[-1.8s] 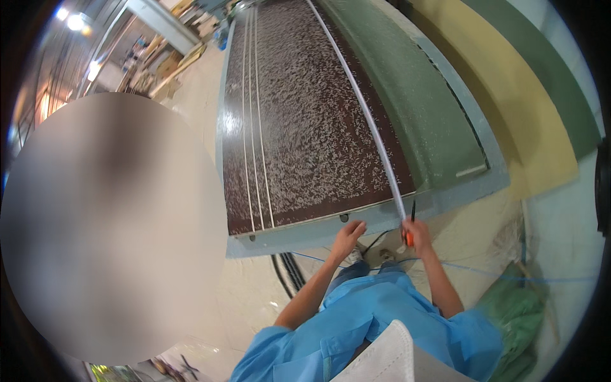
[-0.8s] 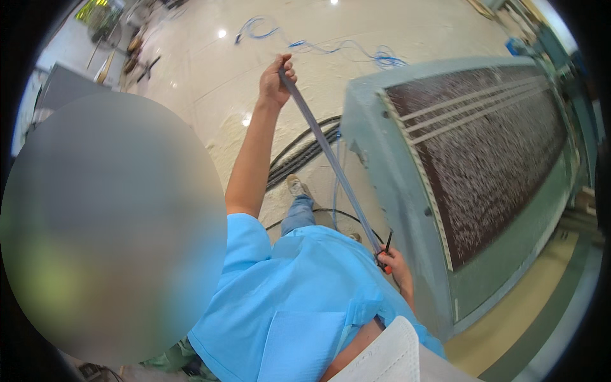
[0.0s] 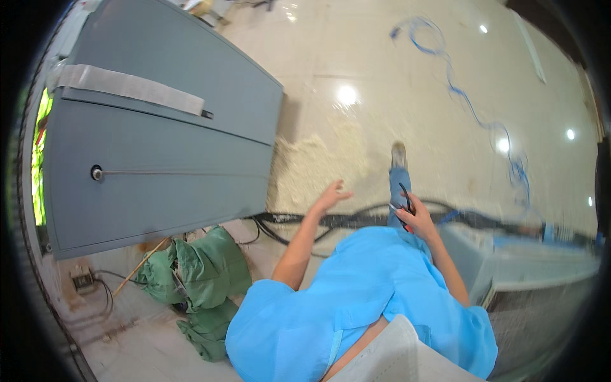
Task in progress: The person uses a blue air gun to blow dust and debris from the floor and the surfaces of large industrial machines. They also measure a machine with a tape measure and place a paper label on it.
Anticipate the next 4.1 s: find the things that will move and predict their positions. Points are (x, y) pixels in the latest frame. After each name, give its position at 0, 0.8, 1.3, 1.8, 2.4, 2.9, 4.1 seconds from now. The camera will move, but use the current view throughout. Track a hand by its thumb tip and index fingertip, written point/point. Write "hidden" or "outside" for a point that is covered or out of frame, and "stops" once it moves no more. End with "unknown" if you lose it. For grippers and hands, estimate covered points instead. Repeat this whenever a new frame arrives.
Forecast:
orange and black tape measure: (406, 218) (284, 17) outside stops
left hand: (350, 190)/(341, 181) (283, 14)/(281, 18) outside (217, 1)/(206, 2) outside (311, 24)/(319, 36) (152, 104)/(150, 118)
right hand: (399, 212)/(402, 196) (322, 16)/(323, 10) outside outside outside/(284, 1) (230, 18)/(234, 27) (174, 81)/(171, 88)

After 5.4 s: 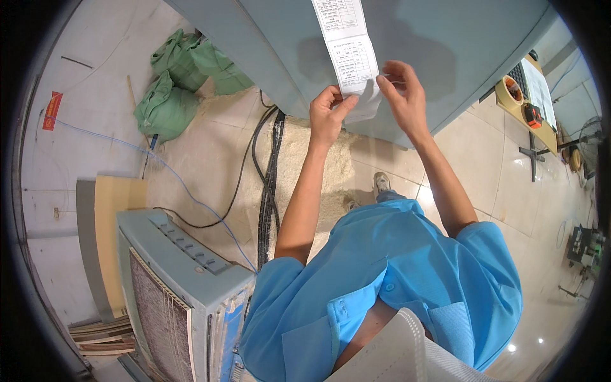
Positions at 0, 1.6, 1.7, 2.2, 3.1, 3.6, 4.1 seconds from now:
white paper label: (362, 105) (373, 86) (372, 89) (351, 60) (351, 60) (351, 44) (315, 60)
long strip of white paper labels: (347, 43) (353, 18) (355, 18) (269, 66) (269, 66) outside (197, 18)
left hand: (355, 99)/(352, 93) (379, 89)/(368, 80) (375, 88)/(363, 79) (266, 190)/(297, 168) (331, 54)/(322, 36) (341, 68)/(342, 65) (312, 67)/(313, 56)
right hand: (381, 79)/(384, 71) (407, 31)/(403, 28) (415, 15)/(410, 13) (296, 158)/(289, 160) (374, 51)/(386, 47) (363, 59)/(371, 49) (331, 53)/(327, 46)

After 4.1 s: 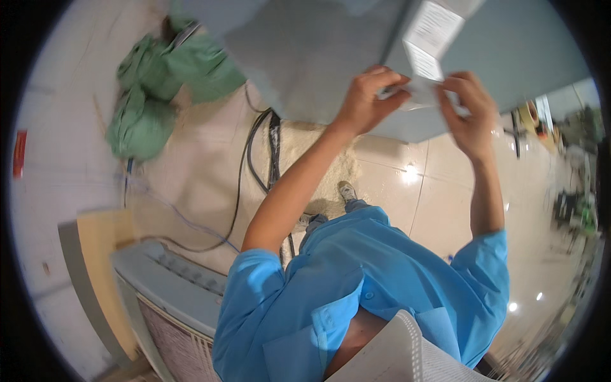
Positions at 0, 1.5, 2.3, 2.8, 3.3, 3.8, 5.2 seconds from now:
white paper label: (420, 95) (239, 273) (190, 284) (180, 239) (152, 281) (137, 294) (155, 311)
long strip of white paper labels: (432, 33) hidden (118, 308) stops
left hand: (403, 95)/(405, 83) (239, 269)/(247, 269) (189, 281)/(190, 277) (181, 238)/(178, 237) (150, 277)/(149, 274) (134, 291)/(136, 289) (157, 309)/(162, 313)
right hand: (447, 96)/(448, 89) (135, 288)/(132, 285) (183, 338)/(190, 346) (118, 306)/(120, 305) (146, 318)/(147, 325) (166, 311)/(171, 320) (158, 311)/(160, 312)

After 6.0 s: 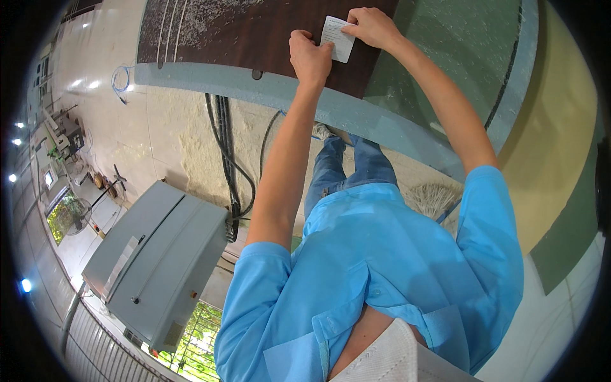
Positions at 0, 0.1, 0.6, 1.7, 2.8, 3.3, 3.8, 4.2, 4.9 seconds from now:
blue air gun with hose: (122, 100) (122, 100) (122, 100) (122, 100) (122, 100) (122, 100) (122, 100) (122, 100) (76, 126)
left hand: (331, 45)/(309, 36) (330, 45)/(306, 36) (279, 104)/(264, 100) (205, 170)/(211, 168) (64, 227)/(57, 218) unknown
right hand: (345, 30)/(354, 26) (346, 31)/(355, 24) (328, 35)/(342, 11) (277, 74)/(289, 64) (131, 98)/(135, 91) (133, 76)/(137, 76) (103, 106)/(106, 103) (130, 97)/(130, 95) (83, 126)/(83, 124)

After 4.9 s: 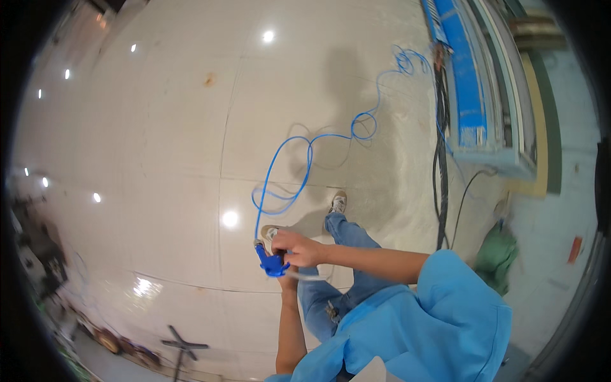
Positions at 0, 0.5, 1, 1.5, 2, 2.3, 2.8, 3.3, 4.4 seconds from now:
blue air gun with hose: (272, 264) (457, 156) (446, 129) (281, 146) (320, 199) (322, 246) (360, 229) (383, 167) (371, 247)
left hand: (298, 251)/(280, 242) (389, 227)/(381, 205) (378, 152)/(372, 159) (261, 184)/(263, 198) (233, 159)/(230, 162) (226, 148)/(221, 151) (311, 145)/(302, 148) (284, 127)/(276, 132) (377, 120)/(366, 118)
right hand: (282, 259)/(278, 254) (418, 167)/(418, 175) (418, 147)/(411, 162) (262, 155)/(266, 162) (313, 210)/(315, 209) (314, 255)/(316, 251) (345, 235)/(350, 233) (368, 177)/(370, 175) (353, 242)/(353, 244)

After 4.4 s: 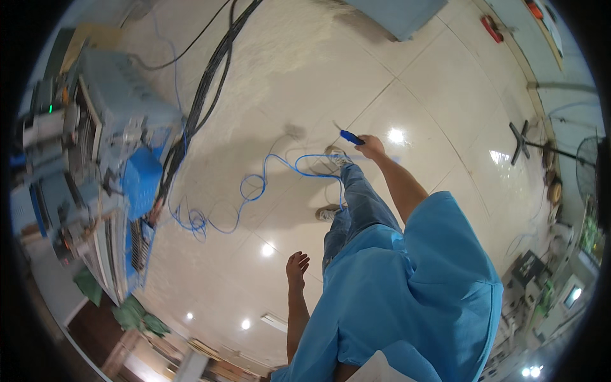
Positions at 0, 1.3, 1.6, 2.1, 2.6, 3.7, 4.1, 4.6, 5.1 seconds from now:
blue air gun with hose: (351, 138) (438, 133) (424, 101) (391, 103) (367, 95) (292, 195) (256, 242) (235, 194) (127, 168)
left hand: (296, 254)/(300, 252) (416, 216)/(415, 207) (432, 201)/(431, 197) (432, 192)/(432, 187) (429, 187)/(429, 183) (372, 281)/(372, 282) (360, 282)/(364, 277) (304, 278)/(308, 274) (217, 247)/(223, 242)
right hand: (360, 148)/(359, 140) (439, 138)/(433, 138) (426, 105)/(423, 108) (394, 104)/(392, 108) (371, 96)/(368, 101) (292, 190)/(298, 199) (258, 241)/(260, 229) (235, 196)/(247, 184) (129, 166)/(143, 176)

